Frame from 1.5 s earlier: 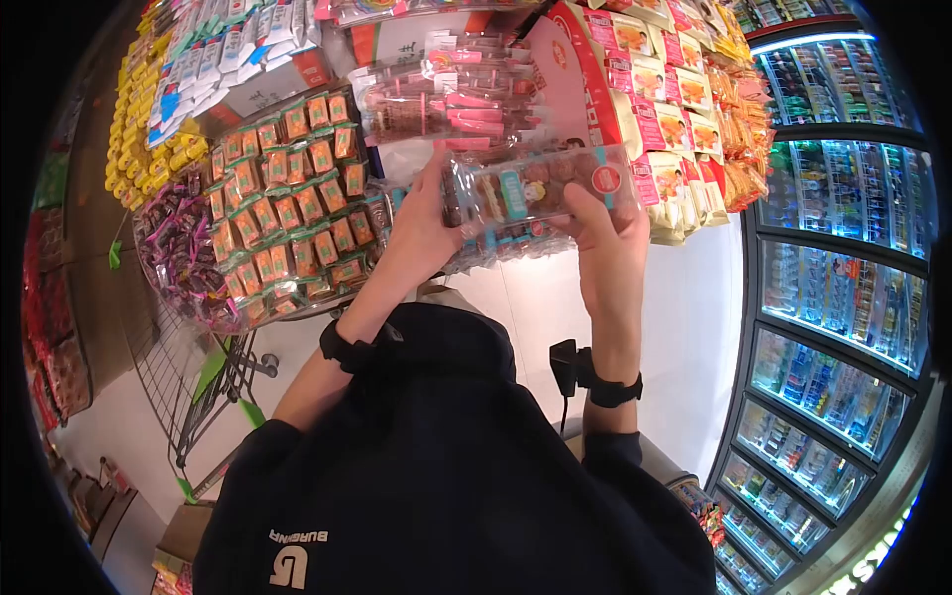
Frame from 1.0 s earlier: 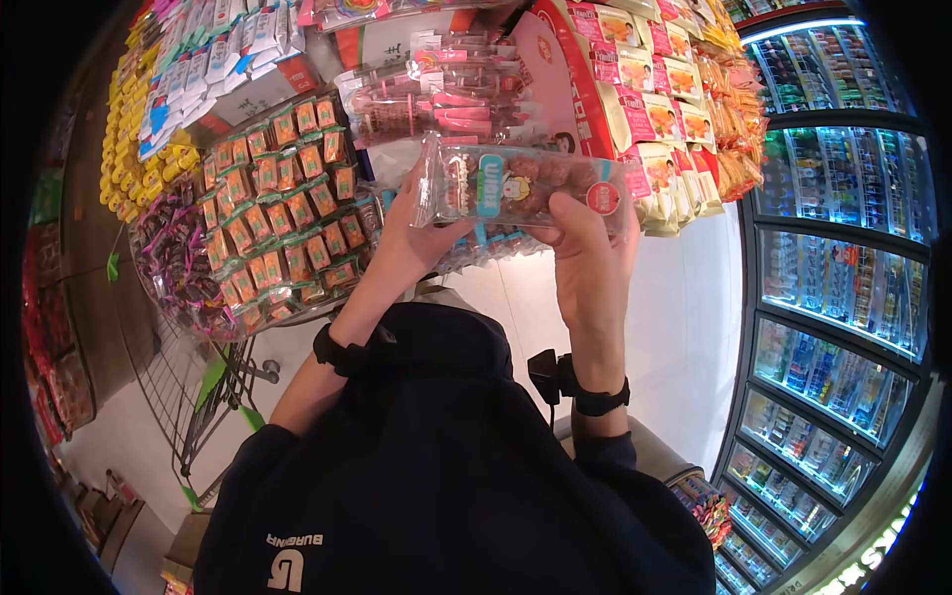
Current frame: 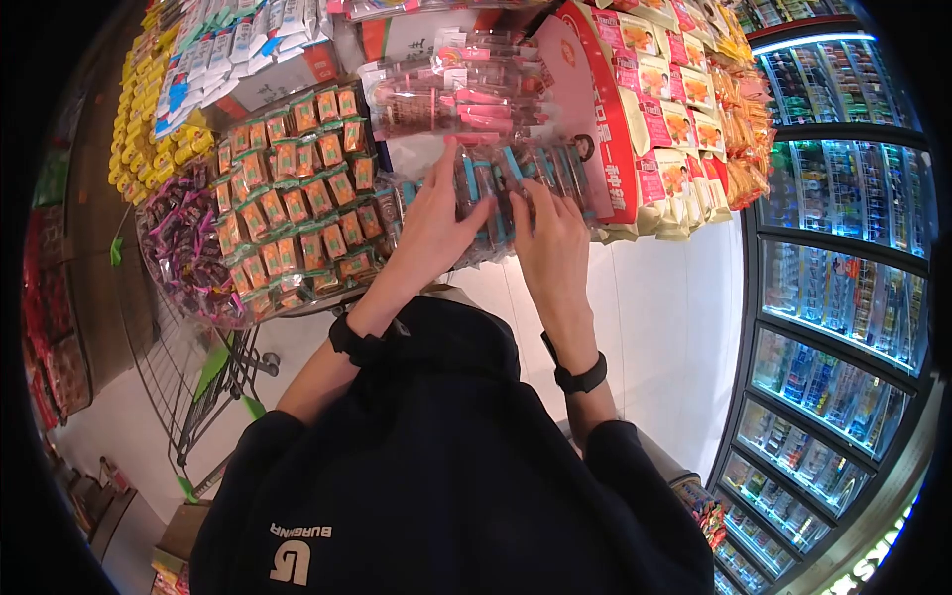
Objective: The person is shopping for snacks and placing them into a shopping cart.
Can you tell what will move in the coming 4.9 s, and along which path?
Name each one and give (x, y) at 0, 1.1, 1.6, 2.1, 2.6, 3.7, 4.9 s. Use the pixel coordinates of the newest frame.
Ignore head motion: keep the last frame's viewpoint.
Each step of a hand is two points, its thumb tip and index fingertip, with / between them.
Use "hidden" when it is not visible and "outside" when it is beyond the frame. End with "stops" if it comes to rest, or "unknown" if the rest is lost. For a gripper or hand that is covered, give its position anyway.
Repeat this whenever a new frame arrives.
clear pack of brown snack balls with teal label: (533, 190) (561, 176) (573, 213) (579, 228) (586, 184) (565, 192) (576, 182)
left hand: (495, 209)/(445, 137) (522, 221)/(497, 155) (510, 222)/(502, 154) (499, 226)/(503, 156) (513, 219)/(501, 151) (476, 213)/(517, 173) (474, 218)/(500, 195)
right hand: (517, 203)/(526, 192) (575, 184)/(595, 166) (635, 155)/(629, 138) (656, 166)/(655, 156) (671, 170)/(685, 141) (558, 202)/(575, 188) (663, 170)/(609, 150)

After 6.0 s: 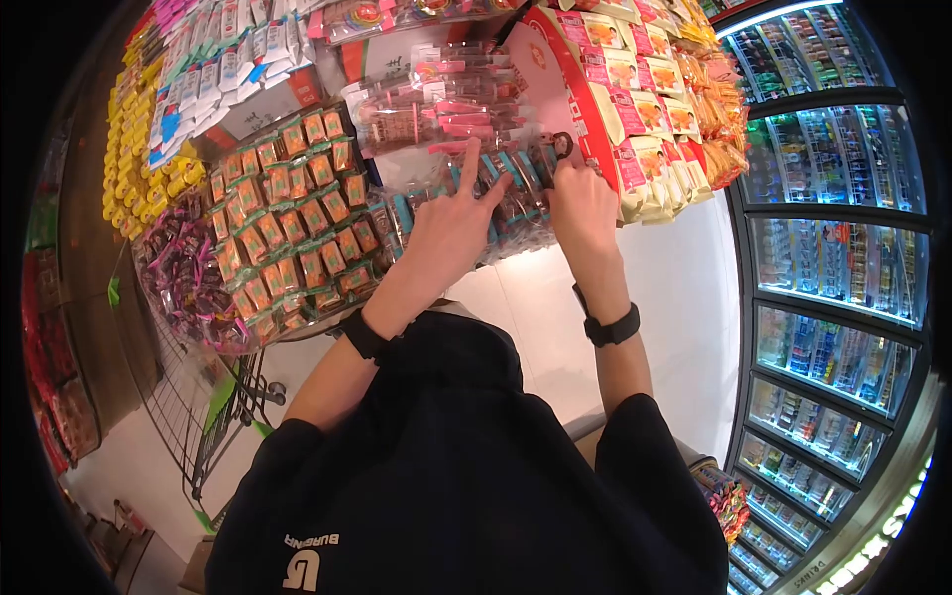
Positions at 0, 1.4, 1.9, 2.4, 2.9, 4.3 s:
clear pack of brown snack balls with teal label: (547, 181) (552, 207) (574, 173) (555, 184) (543, 180) (534, 185)
left hand: (463, 218)/(505, 175) (500, 212)/(495, 163) (464, 218)/(499, 181) (473, 213)/(502, 174) (482, 216)/(497, 172) (484, 267)/(480, 201)
right hand: (567, 197)/(562, 185) (595, 187)/(579, 167) (597, 162)/(597, 147) (572, 184)/(582, 186) (581, 204)/(575, 194) (511, 220)/(520, 221)

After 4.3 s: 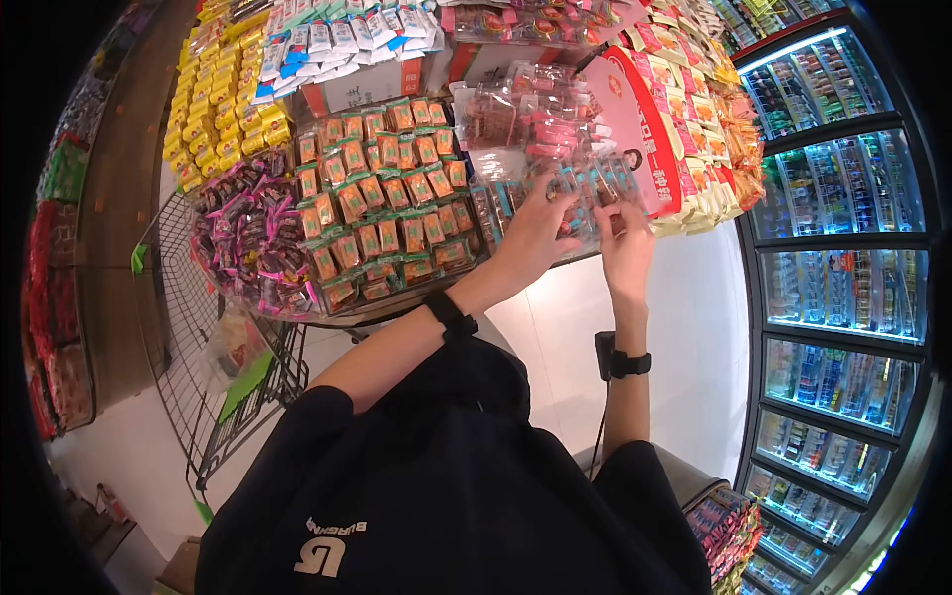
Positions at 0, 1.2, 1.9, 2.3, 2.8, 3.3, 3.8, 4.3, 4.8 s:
clear plastic bag of assorted snacks: (235, 342) (235, 342) (235, 342) (235, 342) (235, 338) (250, 332) (252, 330) (228, 341) (233, 345)
left hand: (574, 251)/(577, 193) (439, 384)/(457, 376) (309, 479)/(309, 468) (187, 462)/(185, 452) (205, 376)/(197, 362) (205, 366)/(201, 363) (201, 372)/(199, 371) (182, 393)/(178, 382) (188, 433)/(170, 416)
right hand: (599, 212)/(604, 216) (524, 340)/(523, 328) (404, 460)/(396, 454) (271, 453)/(255, 447) (232, 379)/(231, 379) (238, 350)/(237, 347) (241, 371)/(245, 367) (218, 373)/(221, 367) (185, 429)/(185, 407)

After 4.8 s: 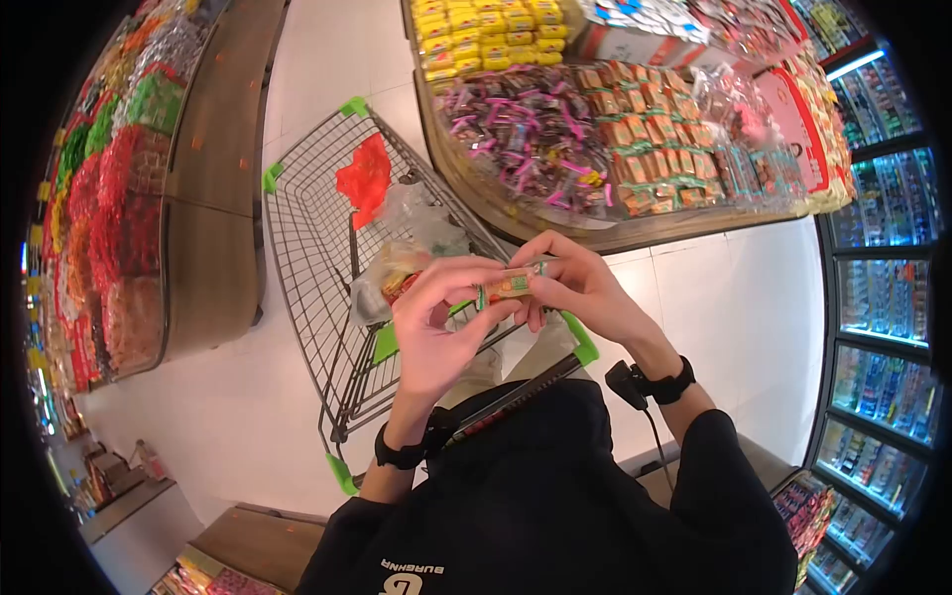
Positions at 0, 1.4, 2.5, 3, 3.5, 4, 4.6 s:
small orange snack in green-edged wrapper: (509, 287) (788, 197) (766, 238) (763, 241) (773, 251) (752, 215) (756, 196)
left hand: (507, 305)/(499, 270) (788, 230)/(791, 202) (763, 251)/(764, 207) (755, 253)/(759, 213) (767, 264)/(772, 241) (749, 226)/(747, 201) (753, 200)/(757, 183)
right hand: (529, 288)/(511, 267) (796, 200)/(779, 190) (770, 255)/(764, 230) (768, 256)/(774, 232) (776, 260)/(782, 241) (757, 226)/(760, 208) (757, 208)/(762, 198)

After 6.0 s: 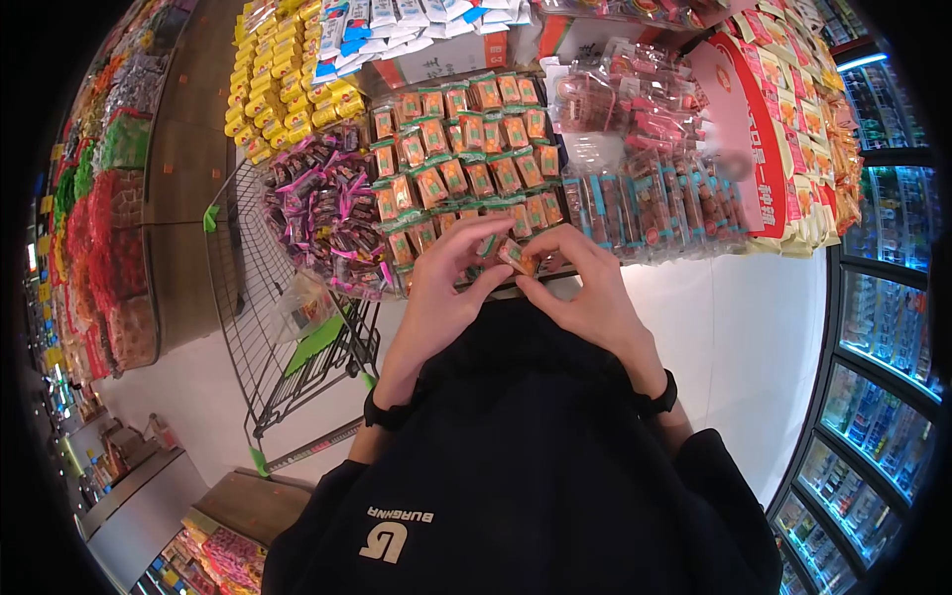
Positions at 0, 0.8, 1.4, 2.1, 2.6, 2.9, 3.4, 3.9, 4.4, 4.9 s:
small orange snack in green-edged wrapper: (516, 257) (503, 260) (498, 264) (501, 264) (496, 265) (497, 262) (495, 261) (493, 261) (481, 261) (501, 249)
left hand: (506, 267)/(513, 224) (494, 283)/(494, 228) (489, 288)/(490, 240) (489, 289)/(490, 241) (489, 284)/(488, 244) (485, 283)/(484, 242) (479, 284)/(480, 243) (475, 272)/(483, 244) (467, 256)/(470, 224) (477, 262)/(480, 239)
right hand: (525, 279)/(531, 253) (512, 278)/(521, 245) (506, 280)/(515, 245) (504, 282)/(510, 247) (504, 283)/(507, 248) (504, 280)/(510, 245) (496, 278)/(502, 247) (500, 277)/(503, 251) (494, 270)/(497, 230) (495, 268)/(506, 238)

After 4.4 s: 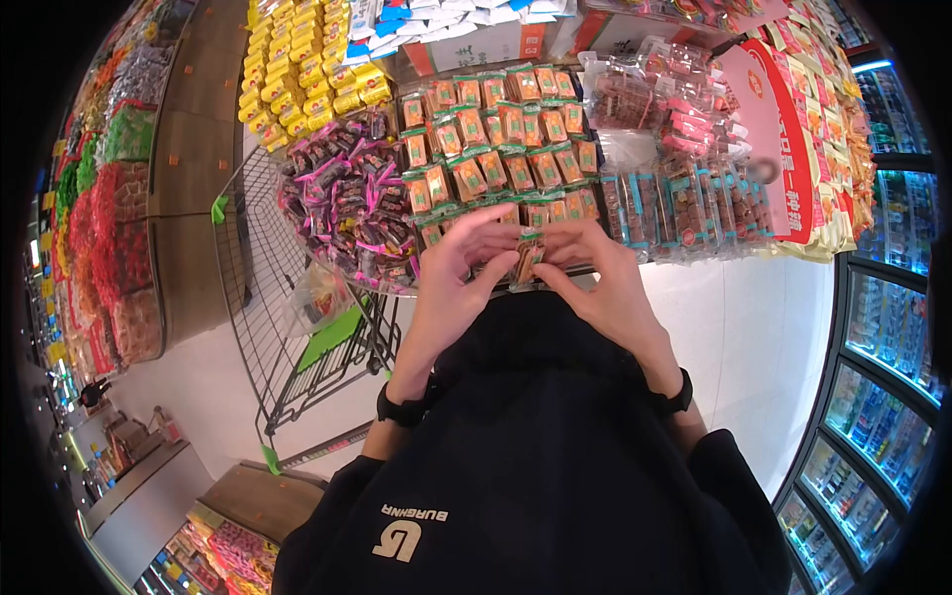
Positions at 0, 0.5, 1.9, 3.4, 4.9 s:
small orange snack in green-edged wrapper: (528, 259) (549, 247) (600, 225) (571, 249) (571, 249)
left hand: (514, 253)/(518, 221) (524, 259)/(527, 235) (537, 285)/(537, 240) (423, 231)/(417, 220) (368, 327)/(358, 321)
right hand: (541, 269)/(546, 228) (543, 267)/(555, 236) (594, 228)/(605, 208) (584, 241)/(573, 228) (609, 262)/(602, 256)

